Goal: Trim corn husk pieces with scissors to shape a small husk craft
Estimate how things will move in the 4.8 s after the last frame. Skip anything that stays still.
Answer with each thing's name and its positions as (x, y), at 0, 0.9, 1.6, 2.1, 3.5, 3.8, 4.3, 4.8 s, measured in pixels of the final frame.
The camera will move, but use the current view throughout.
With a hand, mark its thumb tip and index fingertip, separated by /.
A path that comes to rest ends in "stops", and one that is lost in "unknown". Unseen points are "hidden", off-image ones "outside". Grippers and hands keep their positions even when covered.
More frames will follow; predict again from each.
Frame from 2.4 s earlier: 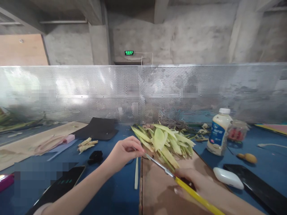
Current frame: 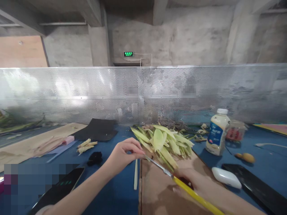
left hand: (145, 155)/(144, 156) (144, 155)/(144, 153) (145, 156)/(143, 157) (145, 160)/(145, 149) (149, 159)/(152, 165) (148, 158)/(152, 166) (149, 161)/(151, 171) (149, 163)/(151, 174)
right hand: (175, 188)/(175, 185) (174, 186)/(177, 188) (173, 186)/(177, 186) (173, 184)/(176, 187) (177, 185)/(175, 182) (178, 185)/(176, 183) (180, 187)/(178, 184) (181, 185)/(180, 184)

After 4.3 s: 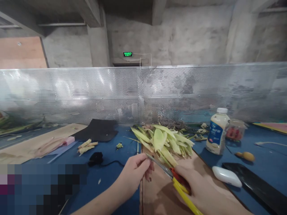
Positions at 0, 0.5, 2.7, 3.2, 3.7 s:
yellow and red scissors: (174, 179) (174, 178) hidden (192, 155) (189, 153)
long pale green corn husk leaf: (159, 139) (159, 139) (159, 137) (134, 124) (177, 149)
left hand: (150, 161)/(152, 171) (149, 162)/(152, 173) (152, 146)/(158, 138) (127, 131)/(129, 131) (169, 170)/(169, 162)

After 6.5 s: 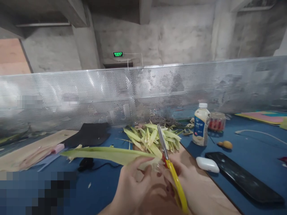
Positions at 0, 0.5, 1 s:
yellow and red scissors: (168, 162) (167, 170) (170, 161)
long pale green corn husk leaf: (116, 155) (122, 153) (118, 155)
left hand: (149, 167)/(154, 161) (152, 167)/(156, 166) (150, 165)/(150, 157)
right hand: (159, 166)/(162, 168) (156, 173)/(160, 171) (159, 163)/(161, 167)

